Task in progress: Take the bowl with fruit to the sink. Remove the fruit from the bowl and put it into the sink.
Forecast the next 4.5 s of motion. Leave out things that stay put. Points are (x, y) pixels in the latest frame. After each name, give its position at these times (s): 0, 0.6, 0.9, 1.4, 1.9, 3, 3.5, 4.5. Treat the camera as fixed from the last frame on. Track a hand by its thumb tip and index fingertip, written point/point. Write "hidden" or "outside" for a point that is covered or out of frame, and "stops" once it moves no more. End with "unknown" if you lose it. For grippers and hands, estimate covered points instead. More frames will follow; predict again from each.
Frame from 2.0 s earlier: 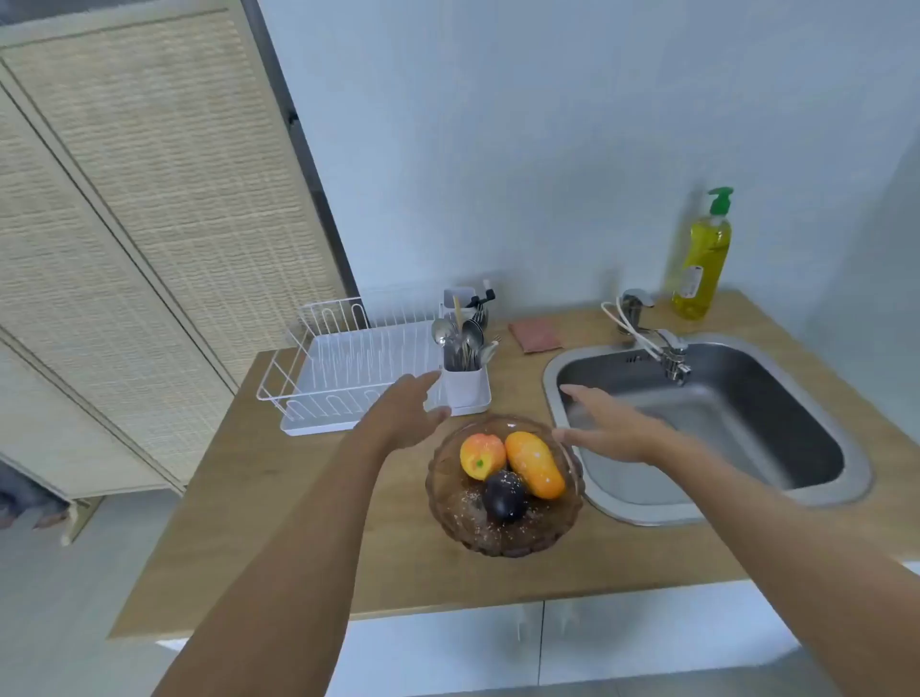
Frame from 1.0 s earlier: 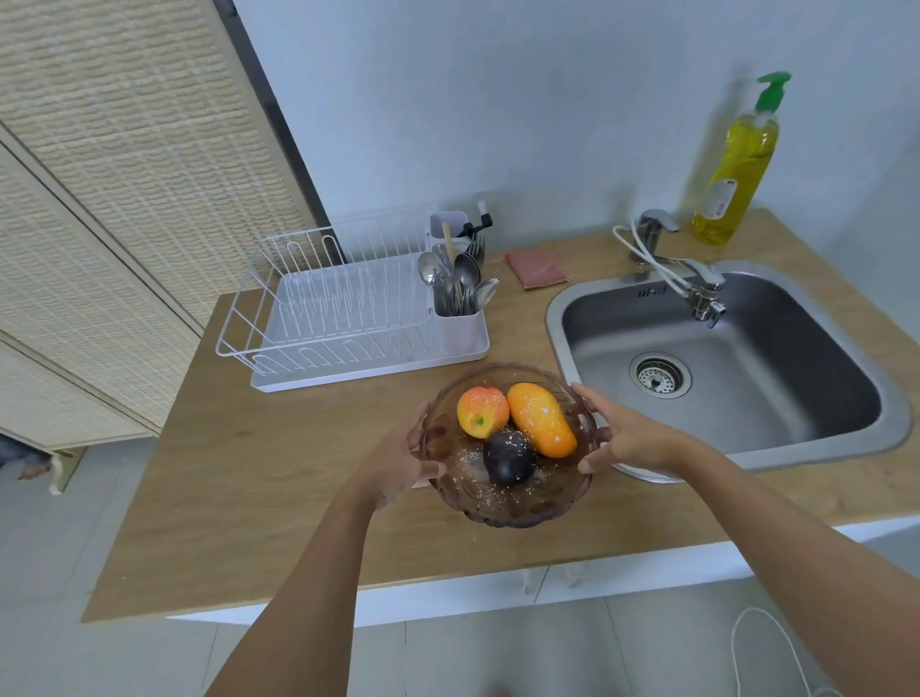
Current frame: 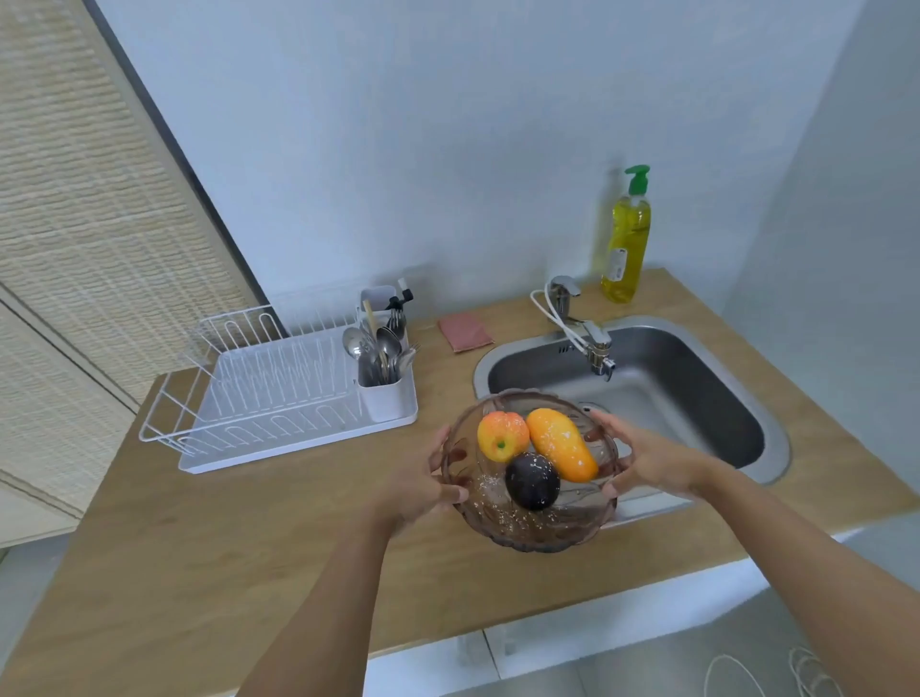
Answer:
pinkish glass bowl: (529, 470) (600, 443) (611, 431) (603, 424) (589, 424) (576, 425) stops
red-yellow apple: (503, 435) (570, 415) (581, 405) (572, 405) (559, 407) (548, 409) (550, 408) (557, 408)
orange-yellow mango: (562, 443) (628, 416) (636, 404) (622, 397) (609, 396) (602, 398) (605, 396) (606, 391)
dark purple round fruit: (532, 481) (609, 445) (619, 428) (614, 414) (602, 410) (591, 405) (595, 400) (607, 393)
left hand: (460, 500)/(448, 429) (541, 476)/(517, 416) (558, 466)/(530, 408) (565, 455)/(536, 408) (552, 457)/(522, 408) (530, 451)/(504, 406) (523, 439)/(508, 408) (524, 440)/(513, 411)
right hand: (607, 504)/(581, 417) (669, 472)/(635, 401) (676, 454)/(646, 387) (659, 440)/(628, 390) (641, 438)/(614, 390) (625, 439)/(604, 389) (627, 439)/(607, 390) (602, 424)/(588, 382)

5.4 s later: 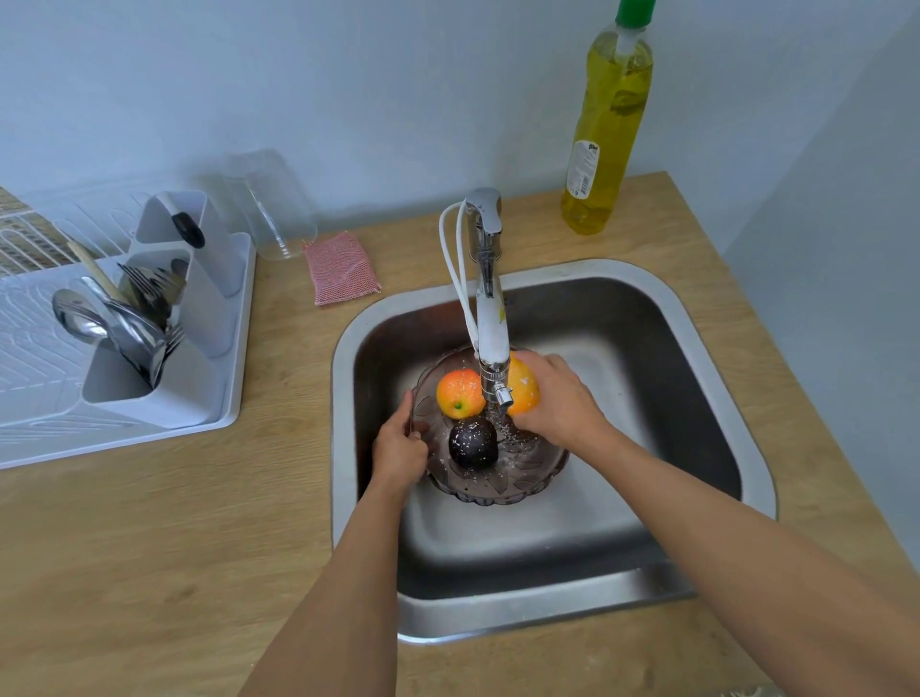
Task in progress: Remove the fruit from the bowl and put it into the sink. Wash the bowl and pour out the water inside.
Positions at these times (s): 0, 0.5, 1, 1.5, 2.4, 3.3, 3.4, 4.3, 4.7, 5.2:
red-yellow apple: (461, 392) (461, 392) (461, 392) (461, 392) (478, 391) (605, 423) stops
orange-yellow mango: (520, 385) (594, 359) (591, 370) (606, 375) stops
dark purple round fruit: (473, 443) (473, 443) (473, 443) (473, 443) (513, 429) (652, 478) (650, 483) (633, 493) (636, 482) (636, 482)
left hand: (414, 439)/(407, 392) (414, 443)/(409, 397) (415, 442)/(408, 396) (420, 434)/(402, 388) (494, 409)/(475, 368) (602, 454)/(603, 395) (603, 457)/(609, 399) (589, 443)/(592, 396) (441, 423)/(420, 390) (417, 437)/(406, 407)
right hand: (513, 421)/(515, 352) (595, 396)/(603, 335) (597, 404)/(600, 348) (566, 393)/(589, 332) (505, 459)/(516, 403) (649, 508)/(653, 461) (651, 513)/(651, 462) (647, 515)/(637, 449) (573, 312)/(580, 263) (475, 251)/(475, 197)

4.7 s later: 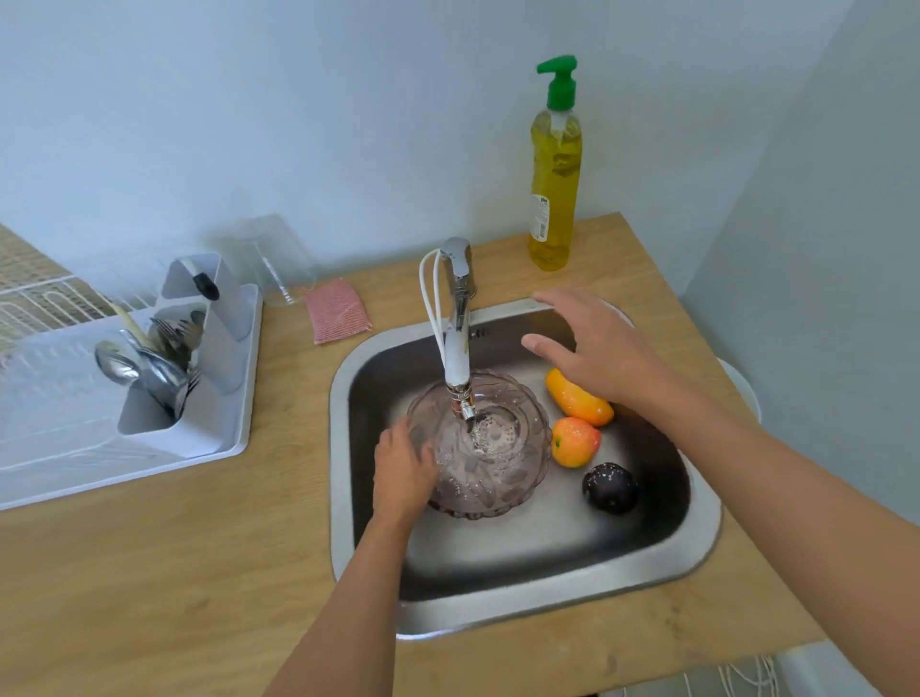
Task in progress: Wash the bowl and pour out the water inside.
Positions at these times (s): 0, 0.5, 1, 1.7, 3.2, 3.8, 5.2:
pinkish glass bowl: (477, 443) (473, 445) (475, 444) (478, 448) (488, 441) (476, 434) (478, 400)
left hand: (428, 444)/(409, 415) (408, 458)/(398, 431) (408, 455)/(401, 423) (410, 457)/(404, 422) (414, 452)/(407, 414) (405, 443)/(395, 407) (395, 420)/(386, 379)
right hand: (526, 340)/(532, 298) (447, 292)/(446, 247) (430, 286)/(427, 254) (423, 272)/(438, 259) (423, 273)/(427, 235) (476, 448)/(474, 404) (438, 481)/(420, 440)

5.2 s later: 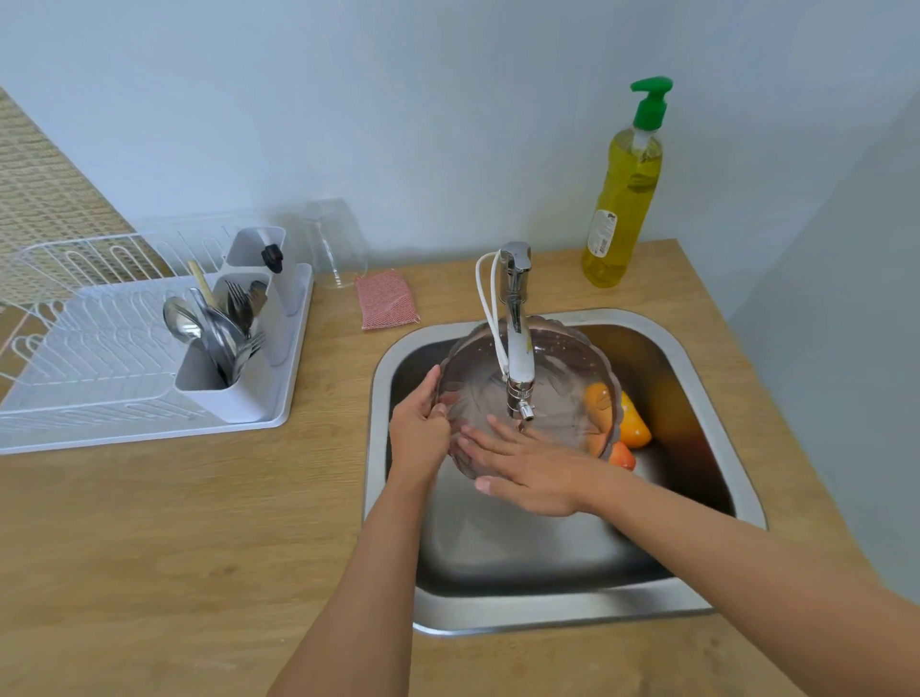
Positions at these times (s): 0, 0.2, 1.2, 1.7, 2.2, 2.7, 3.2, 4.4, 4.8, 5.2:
pinkish glass bowl: (528, 402) (525, 416) (560, 428) (534, 436) (489, 426) (496, 426) (509, 431) (556, 427) stops
left hand: (437, 413)/(433, 371) (440, 419)/(441, 375) (462, 419)/(466, 378) (442, 420)/(458, 375) (418, 407)/(423, 358) (416, 405)/(425, 357) (427, 416)/(444, 368) (464, 434)/(460, 397) stops
right hand: (480, 478)/(462, 435) (504, 482)/(480, 453) (503, 471)/(481, 428) (481, 447)/(478, 392) (494, 464)/(505, 407) (492, 471)/(500, 418) (482, 446)/(495, 393) (494, 476)/(478, 429) (491, 465)/(479, 418) (487, 450)/(475, 400)

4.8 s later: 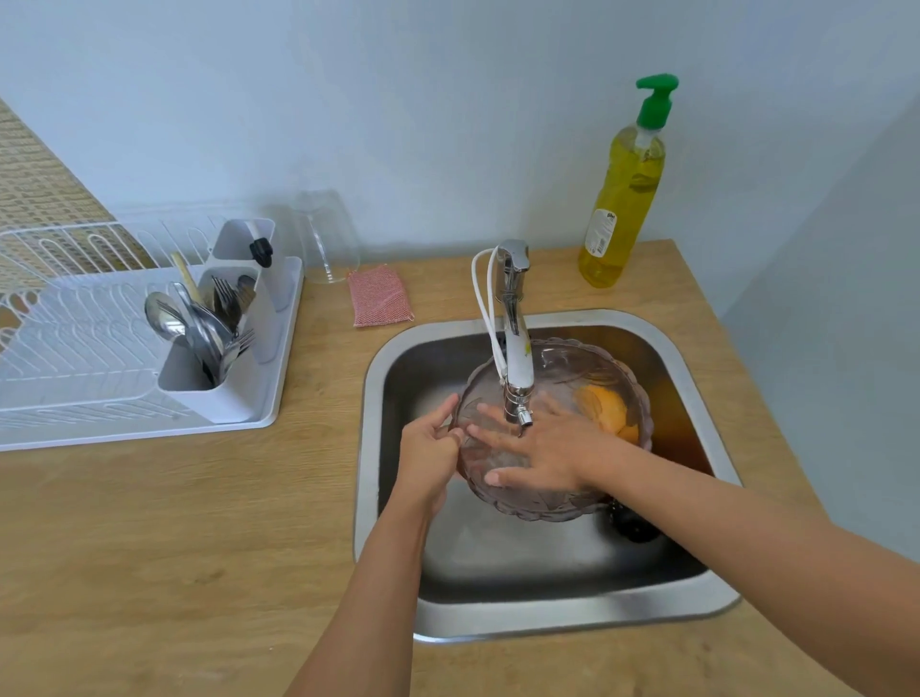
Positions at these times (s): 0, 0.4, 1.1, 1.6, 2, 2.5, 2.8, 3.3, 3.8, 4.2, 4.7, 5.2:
pinkish glass bowl: (552, 428) (550, 424) (511, 437) (489, 449) (513, 450) (552, 442) (522, 426) (449, 418) (441, 419) (421, 414) (395, 394) (379, 346)
red-yellow apple: (610, 461) (610, 461) (610, 461) (610, 461) (610, 461) hidden hidden hidden (604, 457) (598, 459) (536, 475) (528, 482)
left hand: (460, 435)/(454, 398) (459, 435)/(453, 398) (419, 434)/(416, 391) (423, 429)/(426, 363) (420, 443)/(420, 399) (465, 446)/(477, 407) (436, 428)/(451, 383) (375, 410)/(375, 360) (362, 421)/(363, 367) (339, 421)/(338, 366) (307, 392)/(310, 339) (284, 329)/(309, 266)
right hand: (486, 469)/(473, 420) (482, 454)/(470, 402) (481, 437)/(491, 382) (453, 452)/(466, 387) (448, 478)/(437, 422) (495, 464)/(490, 407) (489, 448)/(490, 393) (500, 454)/(500, 399) (583, 465)/(598, 425) (583, 466)/(591, 440) (519, 498)/(515, 448) (510, 503)/(508, 454)

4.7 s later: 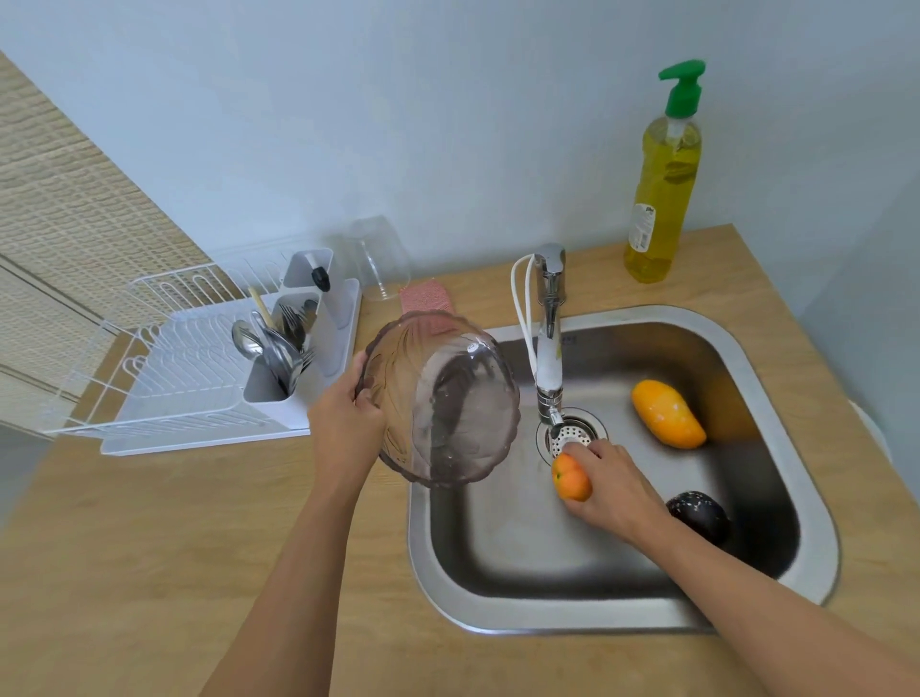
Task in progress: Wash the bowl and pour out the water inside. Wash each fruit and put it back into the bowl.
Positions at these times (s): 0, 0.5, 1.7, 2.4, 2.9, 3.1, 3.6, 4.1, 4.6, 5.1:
pinkish glass bowl: (438, 400) (420, 356) (418, 287) (432, 273) (397, 280) (338, 318) (265, 537) (264, 543) (249, 550) (249, 550)
red-yellow apple: (572, 476) (566, 482) (566, 486) (567, 487) (566, 490) (563, 492) (552, 492) (548, 493) (548, 471) (551, 457)
left hand: (360, 400)/(361, 353) (337, 345)/(355, 289) (335, 256)/(373, 199) (344, 246)/(380, 186) (279, 274)/(285, 221) (215, 347)/(209, 295) (139, 599)/(138, 547) (163, 602)/(148, 566) (109, 548)/(88, 525) (544, 498)/(545, 421)
right hand: (567, 499)/(563, 450) (559, 504)/(557, 456) (557, 510)/(552, 457) (556, 510)/(551, 455) (557, 511)/(549, 460) (555, 513)/(547, 463) (554, 518)/(545, 465) (554, 521)/(544, 463) (557, 503)/(553, 451) (546, 448)/(550, 436)

